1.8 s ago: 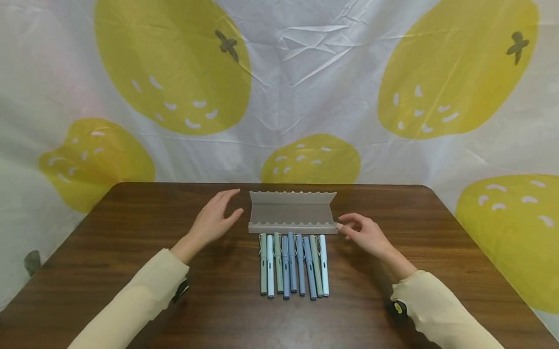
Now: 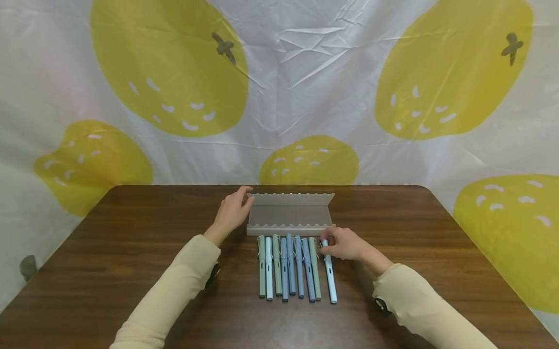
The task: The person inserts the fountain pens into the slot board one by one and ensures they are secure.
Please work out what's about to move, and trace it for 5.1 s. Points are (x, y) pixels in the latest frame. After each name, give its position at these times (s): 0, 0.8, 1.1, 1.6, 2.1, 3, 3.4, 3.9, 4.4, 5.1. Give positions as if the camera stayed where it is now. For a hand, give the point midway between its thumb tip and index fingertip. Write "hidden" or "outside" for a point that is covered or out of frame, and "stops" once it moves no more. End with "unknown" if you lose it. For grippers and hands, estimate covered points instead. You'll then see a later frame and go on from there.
light blue fountain pen: (329, 270) (330, 258) (329, 249) (331, 234) (331, 216) (332, 196) (333, 198) (331, 202) stops
right hand: (322, 241) (324, 226) (327, 218) (329, 206) (332, 190) (334, 174) (335, 177) (332, 180) stops

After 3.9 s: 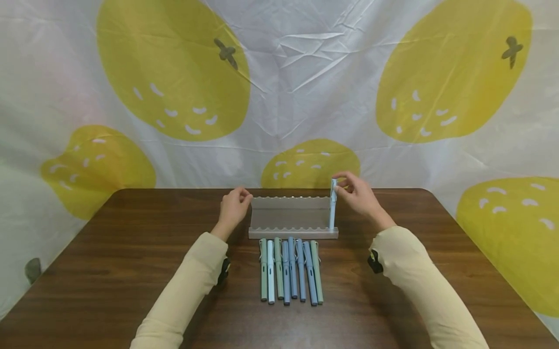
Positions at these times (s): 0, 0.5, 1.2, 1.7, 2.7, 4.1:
green fountain pen: (317, 271) (317, 271) (317, 271) (317, 271) (317, 271) (328, 275)
right hand: (333, 183) (330, 184) (330, 183) (335, 179) (321, 221) (315, 245)

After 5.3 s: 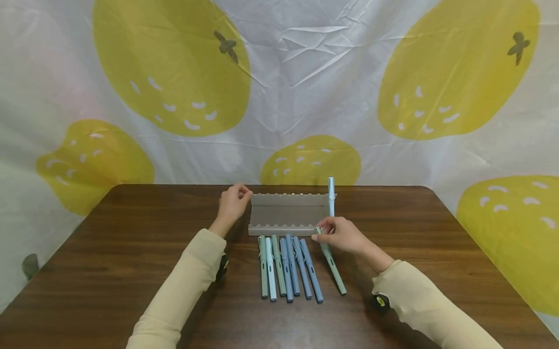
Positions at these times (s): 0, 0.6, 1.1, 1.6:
green fountain pen: (331, 261) (328, 241) (325, 215) (327, 198)
right hand: (316, 230) (319, 212) (321, 188) (324, 174)

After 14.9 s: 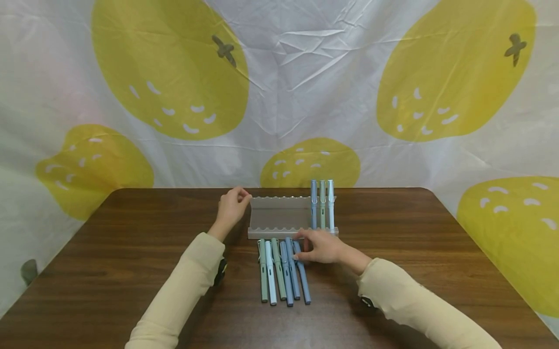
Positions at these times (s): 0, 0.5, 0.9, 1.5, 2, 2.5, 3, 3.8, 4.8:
blue fountain pen: (302, 272) (315, 272) (317, 271) (314, 252) (309, 235) (307, 220) (309, 210) (310, 203) (307, 207)
right hand: (296, 243) (301, 245) (303, 243) (306, 224) (306, 208) (308, 196) (310, 187) (313, 181) (308, 188)

